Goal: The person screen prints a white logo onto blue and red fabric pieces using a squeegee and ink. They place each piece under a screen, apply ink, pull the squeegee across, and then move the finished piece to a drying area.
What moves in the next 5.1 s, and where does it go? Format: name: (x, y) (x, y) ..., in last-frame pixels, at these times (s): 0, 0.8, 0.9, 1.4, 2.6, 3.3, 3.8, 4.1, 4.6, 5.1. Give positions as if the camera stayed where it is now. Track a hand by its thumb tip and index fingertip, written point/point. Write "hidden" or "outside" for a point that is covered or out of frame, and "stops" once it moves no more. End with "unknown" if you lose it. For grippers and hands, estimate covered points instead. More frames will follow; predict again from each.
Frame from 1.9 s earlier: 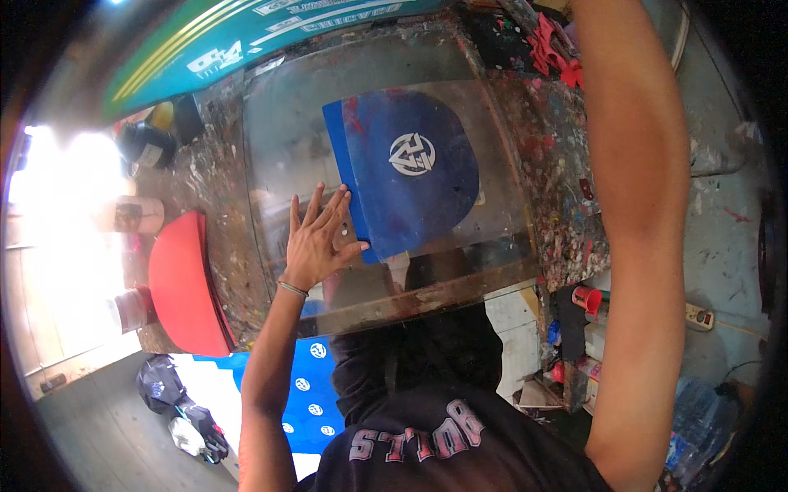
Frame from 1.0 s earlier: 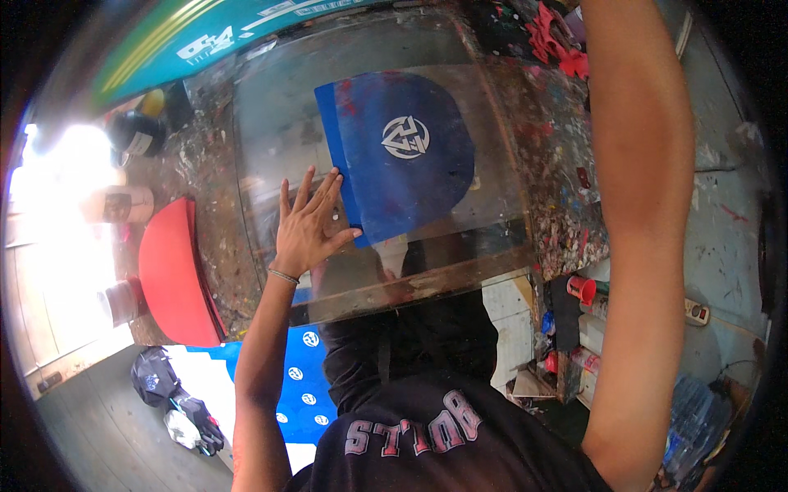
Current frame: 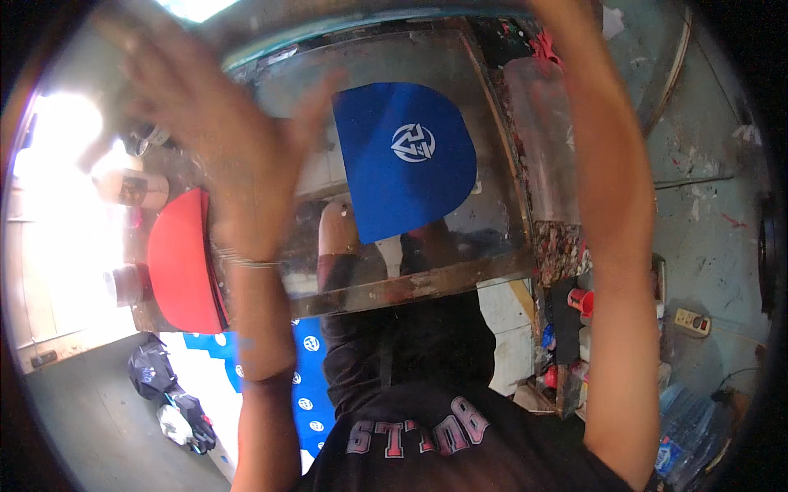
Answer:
wooden screen printing frame with teal mesh: (332, 15) (347, 140) (347, 140) (345, 133) (316, 25) outside outside outside outside outside
small wooden squeegee: hidden (417, 169) (419, 179) (409, 96) hidden hidden hidden hidden hidden hidden
blue fabric piece with white logo: (404, 157) (404, 157) (404, 157) (404, 157) (404, 157) (316, 247) (308, 372) (289, 368) (227, 354) (219, 337)
left hand: (393, 96)/(366, 75) (357, 243)/(331, 231) (359, 245)/(332, 233) (360, 239)/(332, 227) (325, 158)/(305, 129) (297, 332)/(289, 329) (292, 412)/(291, 410) (298, 407)/(297, 405) (244, 358)/(258, 364) (308, 330)/(311, 326)
right hand: outside (435, 174)/(423, 157) (437, 182)/(424, 166) (421, 100)/(406, 85) outside unknown

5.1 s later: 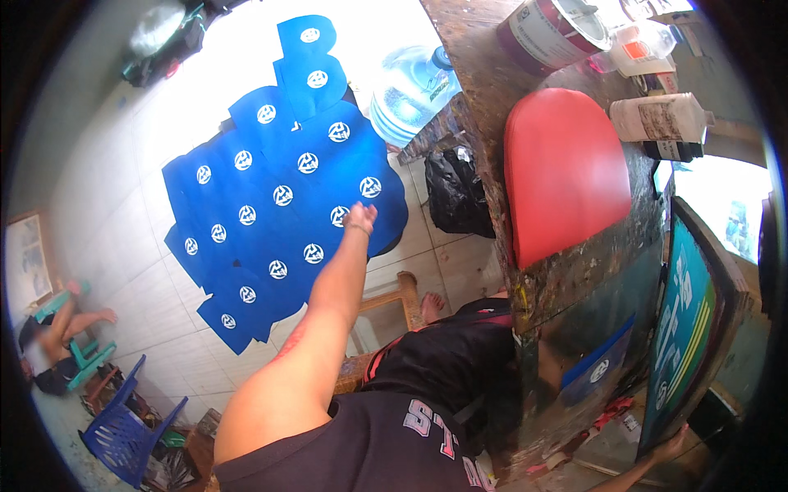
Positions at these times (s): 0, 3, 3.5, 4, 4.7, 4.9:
wooden screen printing frame with teal mesh: (692, 322) hidden hidden (688, 362) (618, 342) (619, 341)
clear plastic film with logo: (601, 376) (601, 376) (601, 376) (605, 408) (589, 450) (589, 450)
blue fabric piece with white logo: (596, 365) (592, 367) (591, 364) (563, 382) stops
left hand: (350, 203)/(353, 205) (545, 351)/(584, 331) (545, 350)/(582, 330) (606, 412)/(606, 400) (560, 361)/(574, 347) (562, 359)/(576, 346)

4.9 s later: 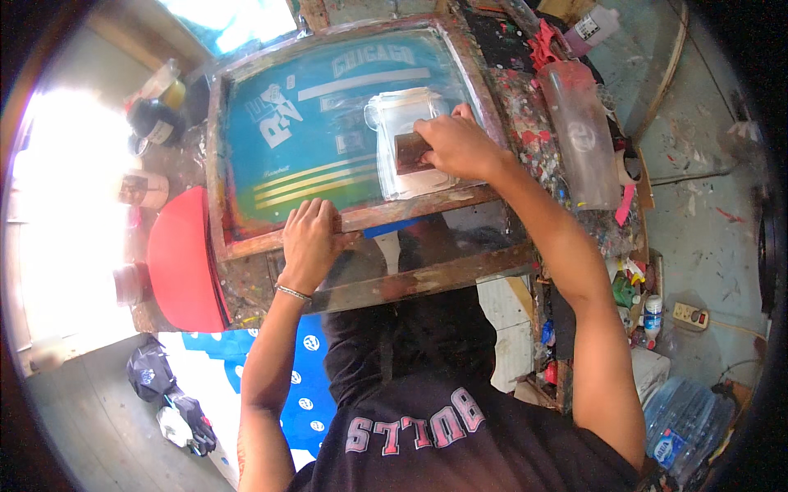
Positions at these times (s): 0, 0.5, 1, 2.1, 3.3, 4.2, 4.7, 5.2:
wooden screen printing frame with teal mesh: (348, 129) (344, 135) (346, 137) (308, 32) hidden outside outside (357, 2)
small wooden squeegee: (417, 151) (411, 113) (414, 149) hidden hidden hidden hidden hidden
blue fabric piece with white logo: (389, 228) (389, 228) (389, 228) (389, 172) (308, 361) (255, 366) (258, 343) (258, 343)
left hand: (356, 232)/(332, 221) (356, 240)/(332, 225) (356, 240)/(334, 227) (373, 260)/(366, 225) (289, 413)/(287, 412) (260, 371)/(272, 375) (311, 342)/(314, 340) (268, 303)/(248, 290)
right hand: (430, 155)/(425, 137) (424, 117)/(413, 102) (431, 152)/(413, 135) outside unknown

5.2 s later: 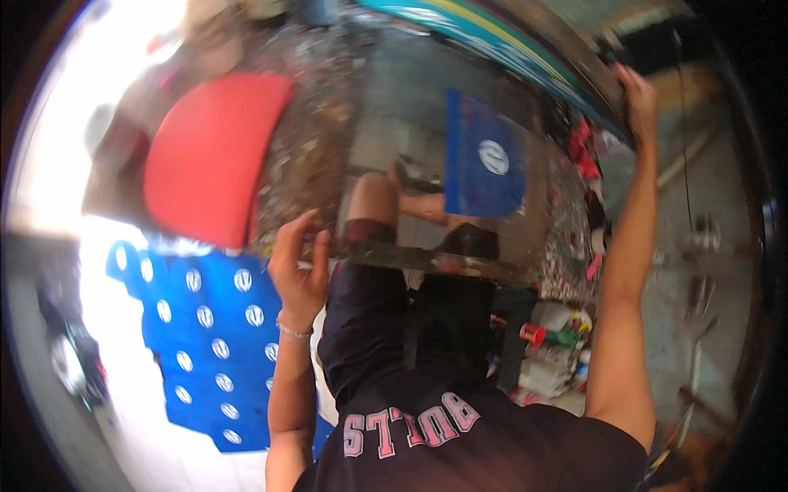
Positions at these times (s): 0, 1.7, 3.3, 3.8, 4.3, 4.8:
wooden screen printing frame with teal mesh: (523, 49) hidden hidden hidden hidden (561, 58)
clear plastic film with logo: (502, 164) (502, 164) (502, 164) (502, 164) (502, 164) (526, 160)
blue fabric piece with white logo: (485, 157) (483, 170) (483, 170) (483, 170) (482, 170) (448, 226)
left hand: (325, 236)/(307, 211) (422, 218)/(433, 161) (422, 214)/(432, 160) unknown

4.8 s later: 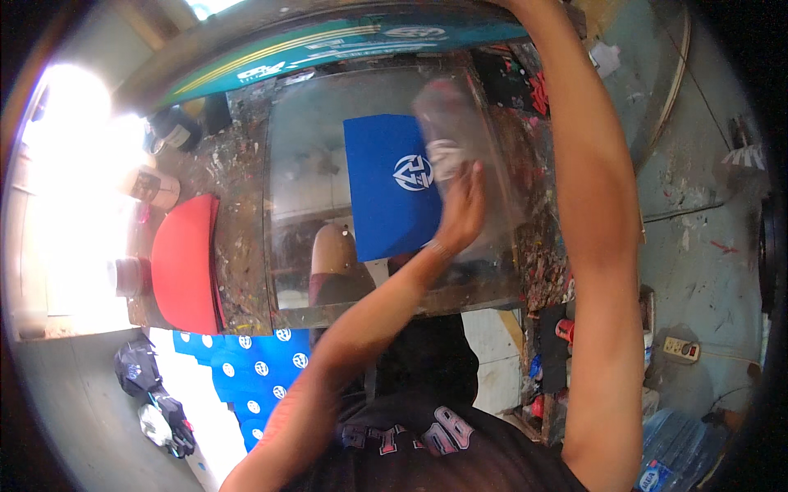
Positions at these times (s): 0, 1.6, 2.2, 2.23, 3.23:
wooden screen printing frame with teal mesh: (339, 39) (346, 162) (349, 164) (350, 164) (352, 157)
small wooden squeegee: hidden (398, 155) (424, 214) (424, 210) (413, 143)
clear plastic film with logo: (451, 148) (521, 164) stops
left hand: (470, 179)/(464, 165) (365, 258)/(342, 242) stops
right hand: outside (411, 159)/(406, 151) (445, 211)/(432, 196) (446, 207)/(432, 192) (422, 142)/(417, 129)

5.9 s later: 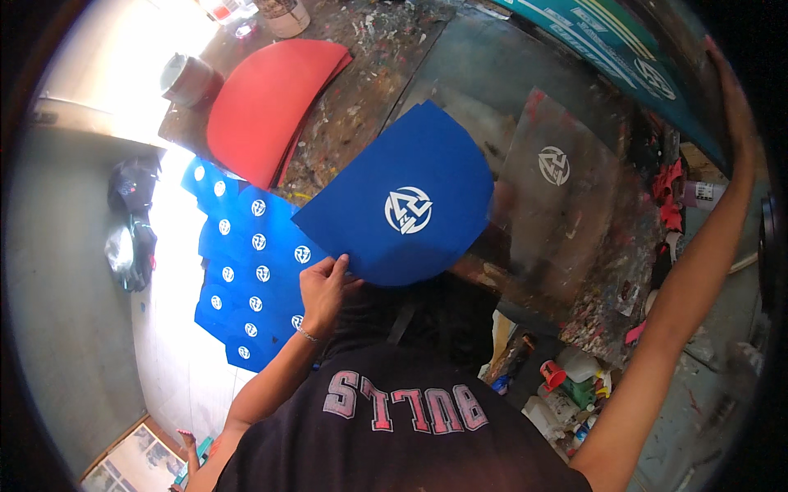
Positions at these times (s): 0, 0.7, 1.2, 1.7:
blue fabric piece with white logo: (404, 207) (295, 281) (231, 290) (225, 277)
left hand: (347, 251)/(354, 263) (240, 317)/(243, 318) (243, 309)/(244, 310) (252, 287)/(257, 292)

